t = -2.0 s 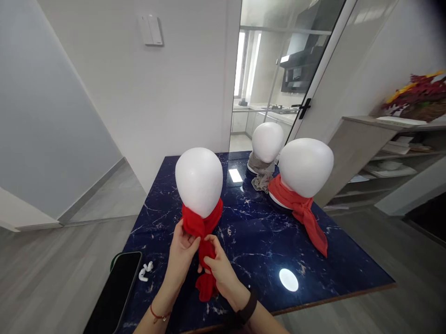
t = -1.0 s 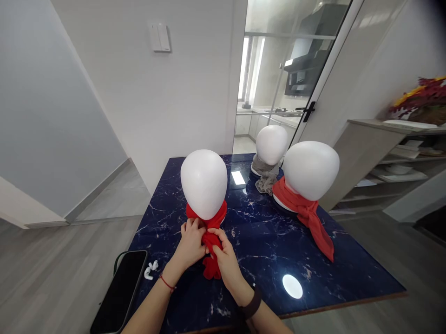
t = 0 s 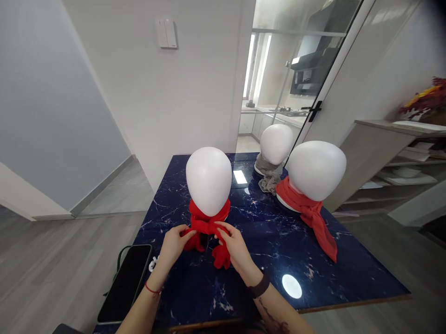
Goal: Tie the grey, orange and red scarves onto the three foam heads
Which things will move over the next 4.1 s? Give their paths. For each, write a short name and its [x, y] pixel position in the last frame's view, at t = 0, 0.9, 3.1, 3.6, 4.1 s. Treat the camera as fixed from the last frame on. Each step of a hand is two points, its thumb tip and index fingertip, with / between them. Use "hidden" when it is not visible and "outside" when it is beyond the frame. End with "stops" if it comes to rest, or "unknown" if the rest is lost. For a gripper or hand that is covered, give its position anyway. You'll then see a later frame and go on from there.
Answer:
white foam head: [209, 181] [209, 181] outside [392, 226] [375, 215]
red scarf: [208, 228] [209, 236] [395, 312] [363, 276] [358, 268]
left hand: [197, 230]/[192, 238] [210, 243]/[214, 245] outside/[369, 270] [391, 299]/[340, 252] outside/[364, 289]
right hand: [217, 229]/[215, 222] [209, 252]/[211, 244] [418, 319]/[420, 282] unknown

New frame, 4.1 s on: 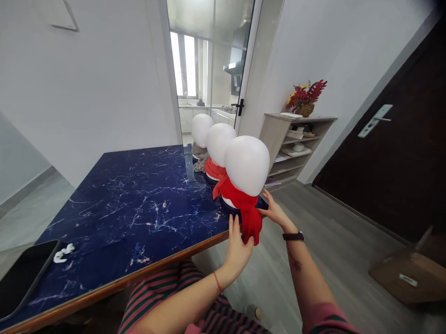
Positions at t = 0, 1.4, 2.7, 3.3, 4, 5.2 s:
left hand: [252, 238]/[240, 215] [128, 329]/[136, 325] [120, 254]/[122, 256] stops
right hand: [256, 208]/[262, 191] [179, 262]/[178, 249] unknown

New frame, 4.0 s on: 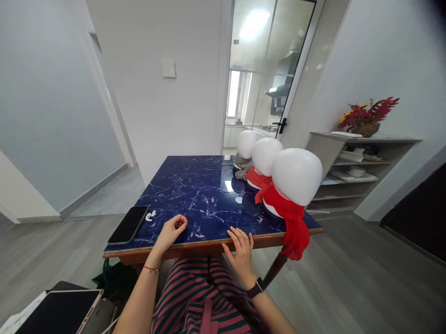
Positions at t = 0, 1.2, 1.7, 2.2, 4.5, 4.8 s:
white foam head: [296, 178] [296, 178] [296, 178] [296, 178] [279, 163] [227, 153]
red scarf: [291, 215] [291, 215] [291, 215] [291, 215] [253, 204] [221, 191]
left hand: [187, 223]/[187, 225] [186, 222]/[186, 226] [188, 223]/[187, 225] [188, 224]/[188, 225] [242, 187]/[238, 176] [210, 175]/[208, 168]
right hand: [227, 243]/[228, 232] [226, 243]/[228, 232] [256, 239]/[257, 229] [312, 201]/[310, 198] [265, 197]/[267, 190] [231, 169]/[232, 165]

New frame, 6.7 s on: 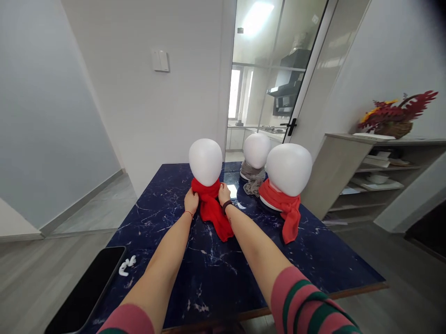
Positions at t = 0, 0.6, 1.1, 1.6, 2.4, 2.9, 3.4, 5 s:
red scarf: [210, 206] [209, 204] [210, 207] [209, 209] [210, 208] [210, 210] [210, 209] [217, 200]
left hand: [195, 192]/[197, 188] [195, 192]/[197, 188] [193, 192]/[194, 186] [190, 195]/[191, 192] [197, 198]/[201, 195] [199, 201]/[202, 195] [198, 199]/[201, 196] [191, 192]/[188, 191]
right hand: [218, 182]/[218, 183] [218, 183]/[219, 182] [223, 184]/[221, 183] [225, 186]/[225, 187] [217, 190]/[217, 193] [208, 203]/[205, 195] [215, 199]/[208, 195] [237, 184]/[235, 188]

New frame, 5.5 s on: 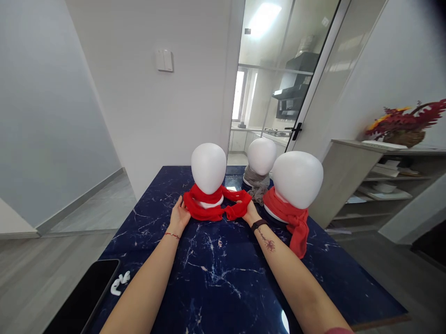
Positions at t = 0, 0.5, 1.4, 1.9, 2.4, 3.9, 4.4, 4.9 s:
red scarf: [215, 210] [209, 205] [205, 199] [192, 174] [229, 203] hidden [227, 207] [228, 206]
left hand: [185, 198]/[184, 196] [186, 199]/[179, 194] [204, 206]/[194, 199] [202, 208]/[194, 199] [202, 208]/[194, 199] [203, 208]/[194, 200] [202, 204]/[192, 196] [215, 194]/[195, 180]
right hand: [243, 192]/[244, 198] [247, 195]/[245, 194] [229, 164]/[230, 167] [196, 124]/[192, 122] [245, 179]/[242, 176] unknown

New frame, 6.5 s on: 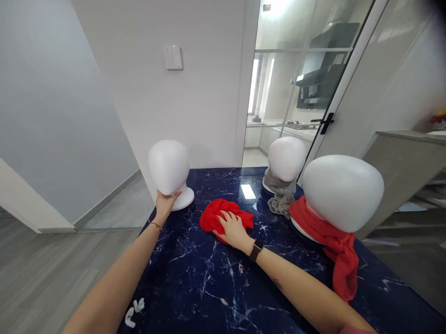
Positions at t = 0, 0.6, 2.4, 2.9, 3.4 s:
red scarf: [222, 215] [222, 213] [207, 175] [211, 181] [211, 181]
right hand: [214, 233]/[216, 217] [223, 229]/[217, 216] [257, 252]/[246, 234] [341, 223]/[348, 220] [355, 215]/[345, 213]

